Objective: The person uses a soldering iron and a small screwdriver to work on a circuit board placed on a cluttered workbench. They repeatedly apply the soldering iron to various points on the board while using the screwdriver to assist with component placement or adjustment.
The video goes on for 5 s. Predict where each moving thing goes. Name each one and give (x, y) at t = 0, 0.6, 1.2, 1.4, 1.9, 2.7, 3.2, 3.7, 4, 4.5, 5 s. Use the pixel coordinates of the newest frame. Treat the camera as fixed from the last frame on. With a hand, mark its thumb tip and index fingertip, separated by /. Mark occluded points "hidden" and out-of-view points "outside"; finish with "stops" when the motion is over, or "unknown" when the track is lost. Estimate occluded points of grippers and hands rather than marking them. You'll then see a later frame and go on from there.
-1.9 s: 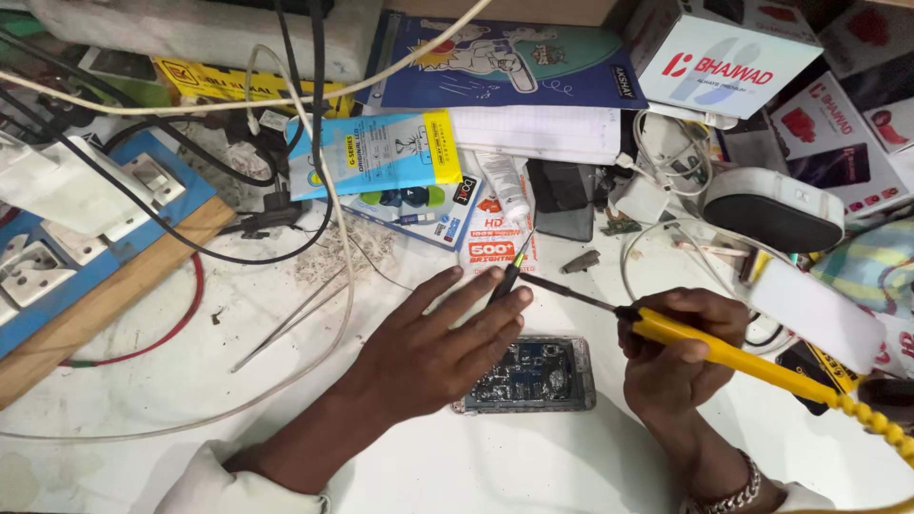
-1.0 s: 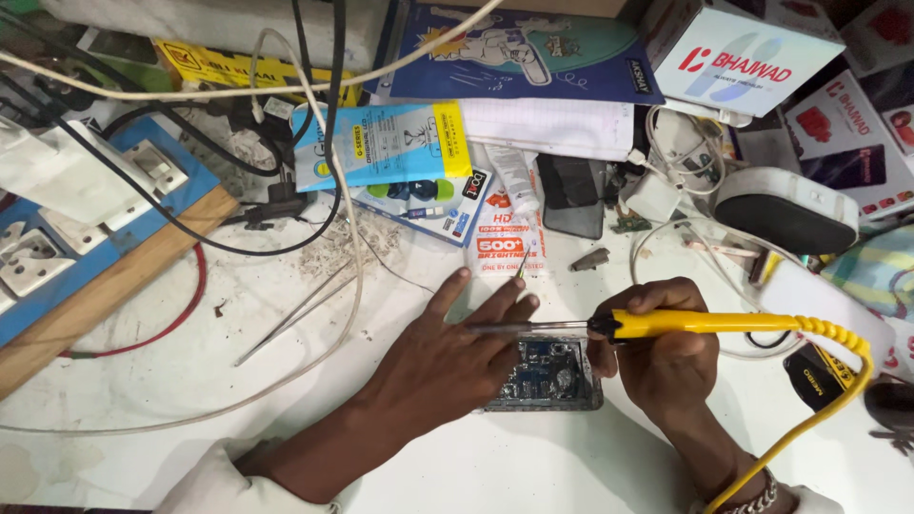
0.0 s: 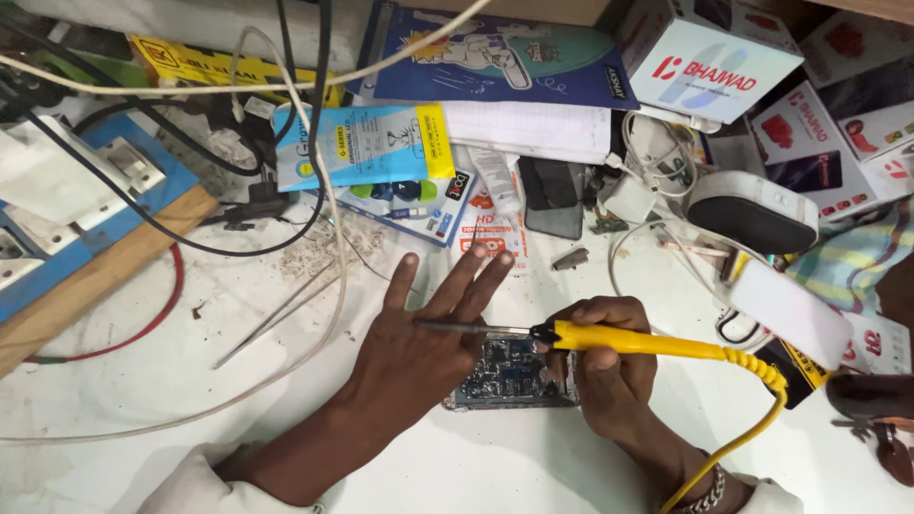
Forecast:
yellow soldering iron: (611, 338) (694, 321) (663, 346) (644, 336) (643, 334) (645, 338) (653, 341) (656, 344) stops
small black and green screwdriver: hidden (457, 326) (443, 308) (448, 312) (451, 315) (455, 323) (454, 324) (450, 321) stops
left hand: (464, 338)/(461, 335) (453, 314)/(480, 285) (460, 303)/(449, 286) (466, 309)/(450, 303) (474, 320)/(444, 323) (479, 325)/(443, 334) (480, 328)/(460, 320) (477, 323)/(466, 307) (477, 319)/(466, 299) stops
right hand: (607, 359)/(587, 319) (761, 331)/(683, 309) (667, 348)/(628, 327) (639, 338)/(608, 321) (636, 330)/(603, 320) (632, 333)/(599, 326) (641, 339)/(605, 328) (648, 342)/(608, 331) (651, 341)/(611, 333) stops

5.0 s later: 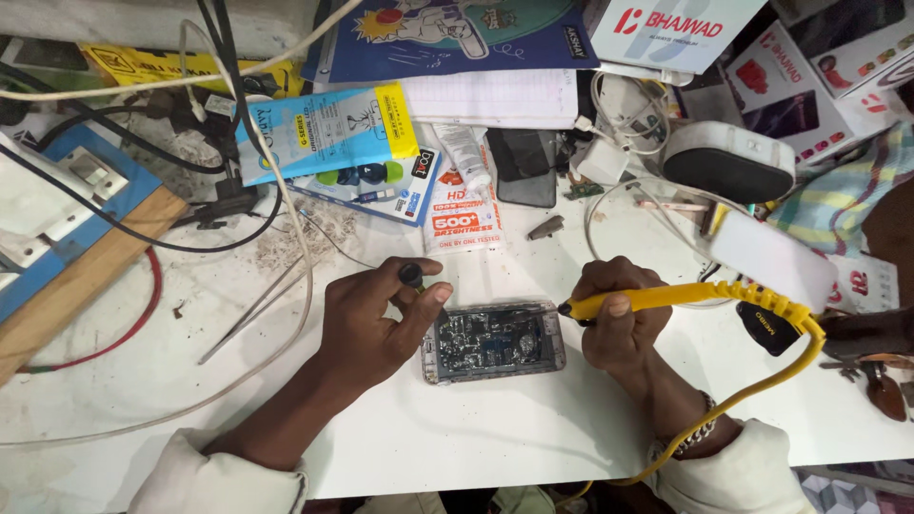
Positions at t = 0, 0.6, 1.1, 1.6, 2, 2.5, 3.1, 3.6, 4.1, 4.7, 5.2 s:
yellow soldering iron: (628, 301) (628, 305) (634, 312) (632, 314) (635, 313) (624, 310) (609, 307) (604, 309) (603, 310) (601, 311) (595, 310)
small black and green screwdriver: (420, 291) (419, 301) (401, 268) (386, 260) (410, 272) (428, 282) (442, 288) (420, 293) (423, 294) (431, 294) (457, 324)
left hand: (444, 290)/(435, 268) (444, 299)/(430, 285) (397, 264)/(408, 253) (329, 237)/(394, 218) (407, 284)/(430, 267) (432, 281)/(448, 294) (454, 305)/(455, 297) (442, 299)/(445, 300) (446, 298)/(426, 308) (451, 306)/(422, 310) (466, 337)/(435, 320)
right hand: (620, 297)/(590, 293) (622, 305)/(583, 299) (624, 312)/(584, 303) (622, 312)/(582, 303) (631, 308)/(591, 299) (623, 309)/(586, 295) (604, 308)/(572, 293) (597, 309)/(569, 288) (594, 307)/(569, 290) (592, 308)/(566, 290) (586, 308)/(558, 296)

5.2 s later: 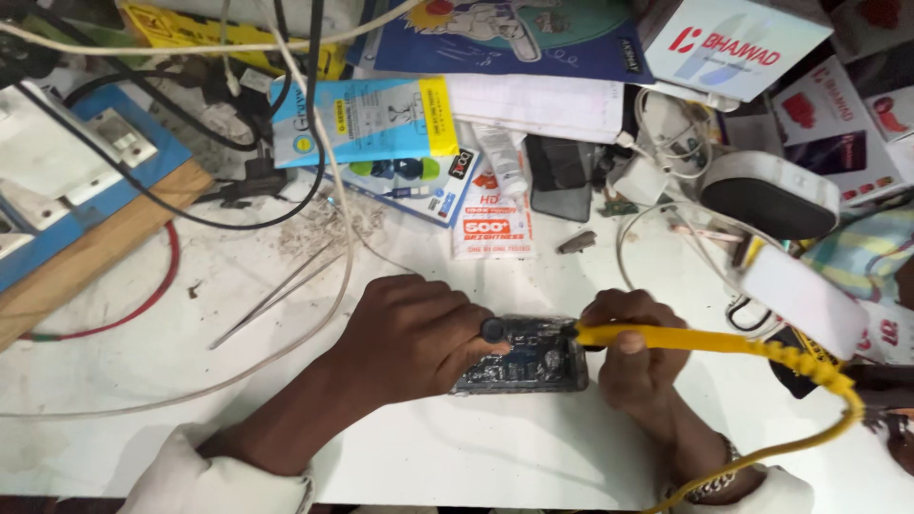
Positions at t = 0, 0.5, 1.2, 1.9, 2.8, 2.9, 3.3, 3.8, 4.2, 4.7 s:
yellow soldering iron: (640, 337) (638, 343) (645, 341) (651, 345) (655, 355) (653, 353) (654, 354) (654, 351) (651, 349) (642, 346)
small black and green screwdriver: (494, 337) (472, 309) (464, 309) (457, 309) (444, 309) (446, 310) (451, 322) (458, 319) (467, 333) (453, 314)
left hand: (502, 352)/(471, 330) (490, 322)/(457, 320) (487, 316)/(460, 312) (472, 315)/(470, 305) (456, 309)/(450, 308) (457, 312)/(447, 309) (471, 332)/(464, 331) (475, 332)/(468, 330) (486, 348)/(467, 337) (472, 327)/(466, 314)
right hand: (634, 335)/(598, 317) (619, 332)/(595, 322) (625, 330)/(599, 323) (637, 332)/(603, 324) (631, 346)/(603, 339) (631, 344)/(603, 338) (632, 342)/(605, 342) (623, 335)/(600, 338) (624, 333)/(601, 336) (611, 330)/(592, 334)

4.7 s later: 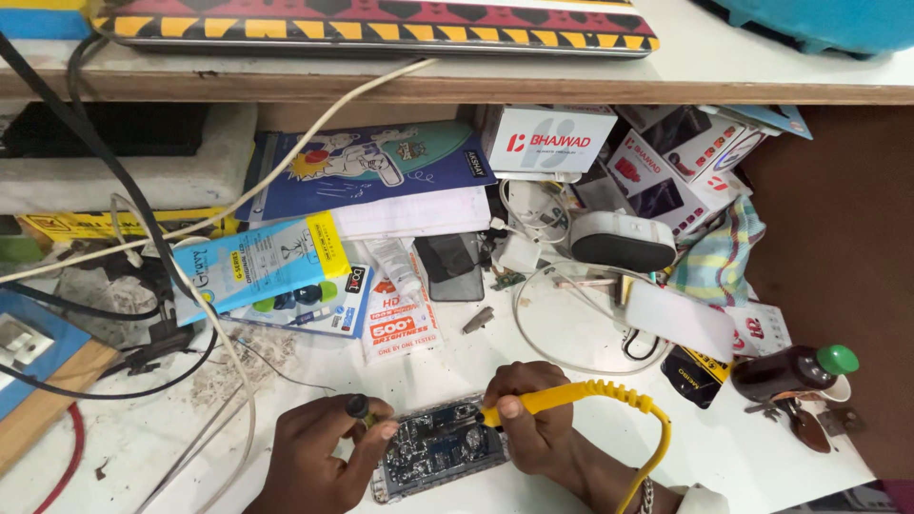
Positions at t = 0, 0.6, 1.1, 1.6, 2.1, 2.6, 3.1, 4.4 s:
yellow soldering iron: (534, 403) (538, 401) (545, 398) (543, 395) (544, 379) (536, 382) (563, 320) (571, 348)
small black and green screwdriver: (370, 420) (356, 413) (343, 404) (342, 393) (350, 403) (340, 392) (300, 370) (352, 421)
left hand: (390, 428)/(382, 416) (372, 414)/(355, 374) (352, 401)/(340, 372) (356, 392)/(346, 375) (356, 395)/(358, 388) (344, 385)/(335, 367) (293, 366)/(292, 349) (373, 420)/(353, 426)
right hand: (502, 397)/(494, 403) (511, 396)/(498, 401) (527, 394)/(505, 396) (524, 390)/(505, 394) (535, 378)/(507, 381) (530, 386)/(498, 381) (605, 300)/(549, 314) (599, 320)/(551, 347)

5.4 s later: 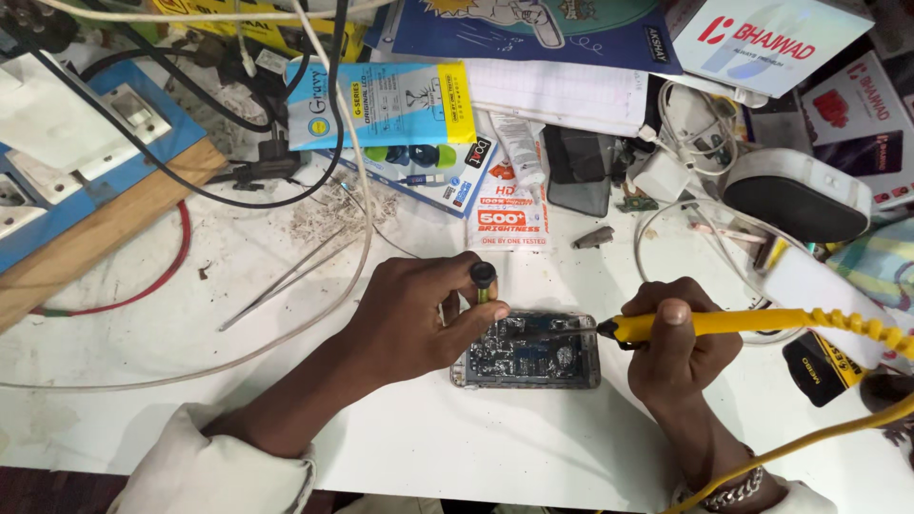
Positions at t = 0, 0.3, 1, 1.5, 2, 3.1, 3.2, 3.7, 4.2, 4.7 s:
yellow soldering iron: (683, 324) (668, 318) (665, 318) (661, 329) (636, 332) (583, 325) (600, 315) (713, 280) (744, 279) (750, 292)
small black and green screwdriver: (484, 296) (484, 292) (483, 294) (490, 297) (487, 307) (423, 273) (420, 266) (391, 243) (363, 221) (429, 273)
left hand: (501, 313)/(481, 295) (502, 311)/(479, 292) (502, 314)/(480, 294) (507, 322)/(486, 302) (508, 331)/(488, 313) (458, 264)/(449, 257) (453, 259)/(445, 252) unknown
right hand: (683, 301)/(640, 313) (672, 290)/(628, 311) (664, 291)/(624, 313) (648, 301)/(617, 323) (607, 313)/(589, 330) (538, 311)/(541, 331) (561, 301)/(554, 328) (710, 259)/(662, 295) (737, 259)/(691, 297) (704, 283)/(651, 308)

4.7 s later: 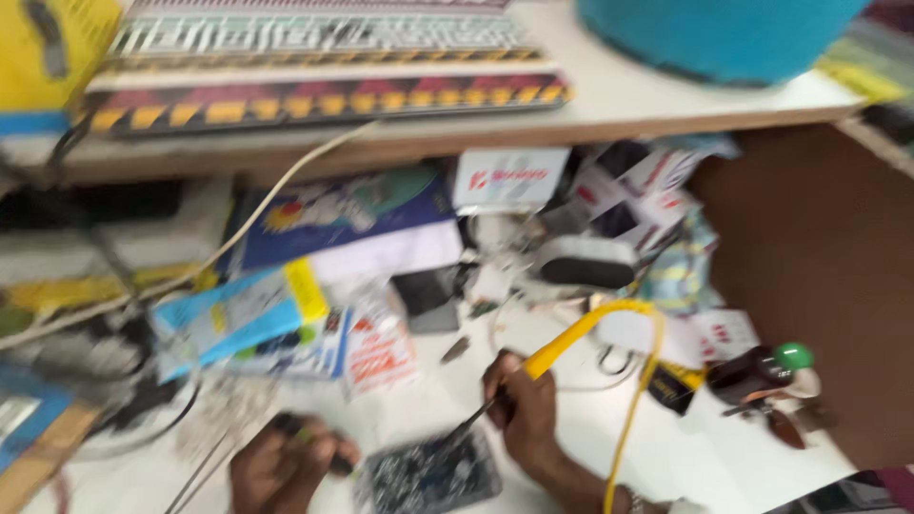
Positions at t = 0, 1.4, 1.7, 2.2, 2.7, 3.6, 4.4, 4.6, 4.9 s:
yellow soldering iron: (550, 354) (515, 395) (515, 393) (515, 395) (516, 397) (512, 399) (522, 372) (525, 385) (534, 377)
small black and green screwdriver: (314, 443) (359, 460) (358, 461) (357, 461) (356, 462) (376, 461) (344, 447) (335, 445) (299, 451)
left hand: (324, 447)/(320, 437) (376, 472)/(376, 460) (375, 472)/(376, 459) (375, 470)/(376, 457) (377, 468)/(376, 456) (365, 468)/(389, 453) (360, 453)/(365, 450) (352, 449)/(358, 447) (303, 446)/(318, 462)
right hand: (516, 361)/(497, 394) (477, 399)/(476, 424) (476, 401)/(474, 426) (475, 400)/(474, 426) (473, 397)/(467, 422) (464, 403)/(459, 422) (489, 376)/(485, 397) (490, 388)/(493, 409) (499, 385)/(509, 405)

